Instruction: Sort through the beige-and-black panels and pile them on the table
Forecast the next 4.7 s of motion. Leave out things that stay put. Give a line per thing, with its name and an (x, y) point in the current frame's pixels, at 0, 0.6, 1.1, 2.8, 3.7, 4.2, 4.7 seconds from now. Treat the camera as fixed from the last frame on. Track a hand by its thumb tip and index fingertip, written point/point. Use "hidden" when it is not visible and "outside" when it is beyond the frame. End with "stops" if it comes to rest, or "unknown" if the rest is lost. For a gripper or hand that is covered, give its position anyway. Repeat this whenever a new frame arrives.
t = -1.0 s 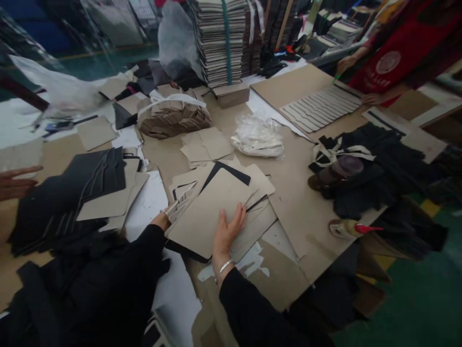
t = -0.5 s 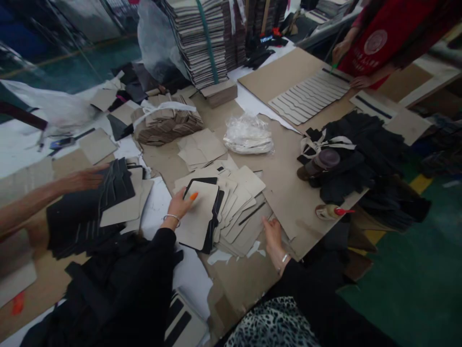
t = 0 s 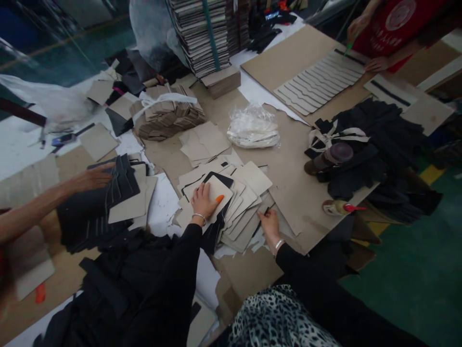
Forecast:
large beige rectangular panel: (212, 198) (214, 212) (212, 219) (199, 214) (226, 208) stops
thin black strip: (260, 224) (252, 237) (302, 188) (309, 192) stops
left hand: (219, 196)/(207, 184) (236, 212)/(225, 194) (239, 216)/(226, 198) (228, 207)/(220, 191) unknown
right hand: (257, 212)/(263, 212) (251, 218)/(250, 220) (301, 190)/(301, 183) (235, 213)/(238, 210) (220, 149)/(223, 147) (218, 152)/(219, 147) (219, 152)/(217, 148)

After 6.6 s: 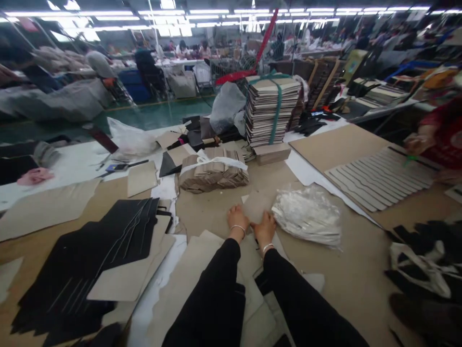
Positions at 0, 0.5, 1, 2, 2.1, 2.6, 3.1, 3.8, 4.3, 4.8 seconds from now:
large beige rectangular panel: outside outside outside outside outside outside outside outside (256, 266) (252, 271)
pile of beige and black panels: (242, 284) (242, 284) (242, 284) (247, 285) (250, 279) (249, 283) (246, 281) (236, 272) (229, 235) (225, 231)
bunch of small beige panels: (255, 207) (255, 198) hidden hidden hidden hidden hidden hidden hidden hidden
left hand: (246, 219)/(242, 207) (248, 191)/(245, 191) (163, 335)/(160, 312) (204, 267)/(199, 261) (213, 263)/(209, 258) (242, 288)/(235, 267) (242, 288)/(236, 263) (234, 325)/(230, 269) (233, 261)/(240, 230) (225, 265)/(242, 243)
right hand: (255, 225)/(266, 212) (264, 224)/(266, 213) (313, 301)/(304, 295) outside outside outside outside outside (248, 284)/(255, 289) (256, 290)/(257, 306)

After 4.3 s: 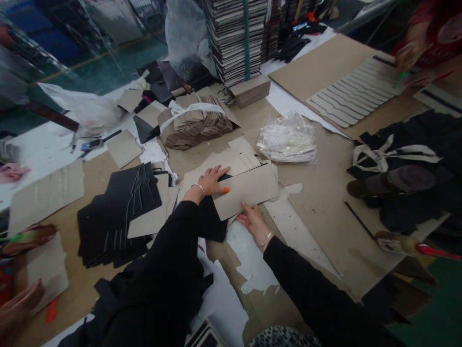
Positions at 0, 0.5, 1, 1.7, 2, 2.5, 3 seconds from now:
large beige rectangular panel: (246, 191) (244, 195) (261, 205) (262, 215) stops
pile of beige and black panels: (220, 175) (216, 173) (224, 185) stops
left hand: (227, 191)/(228, 168) (220, 194)/(231, 176) (240, 216)/(242, 201) (274, 254)/(266, 240) (275, 256)/(267, 240) (276, 252)/(267, 238) (280, 252)/(269, 237)
right hand: (242, 202)/(247, 204) (248, 204)/(250, 212) (274, 235)/(274, 227) (354, 285)/(357, 281) (355, 289)/(352, 278) (359, 285)/(346, 265) (358, 286)/(349, 265)

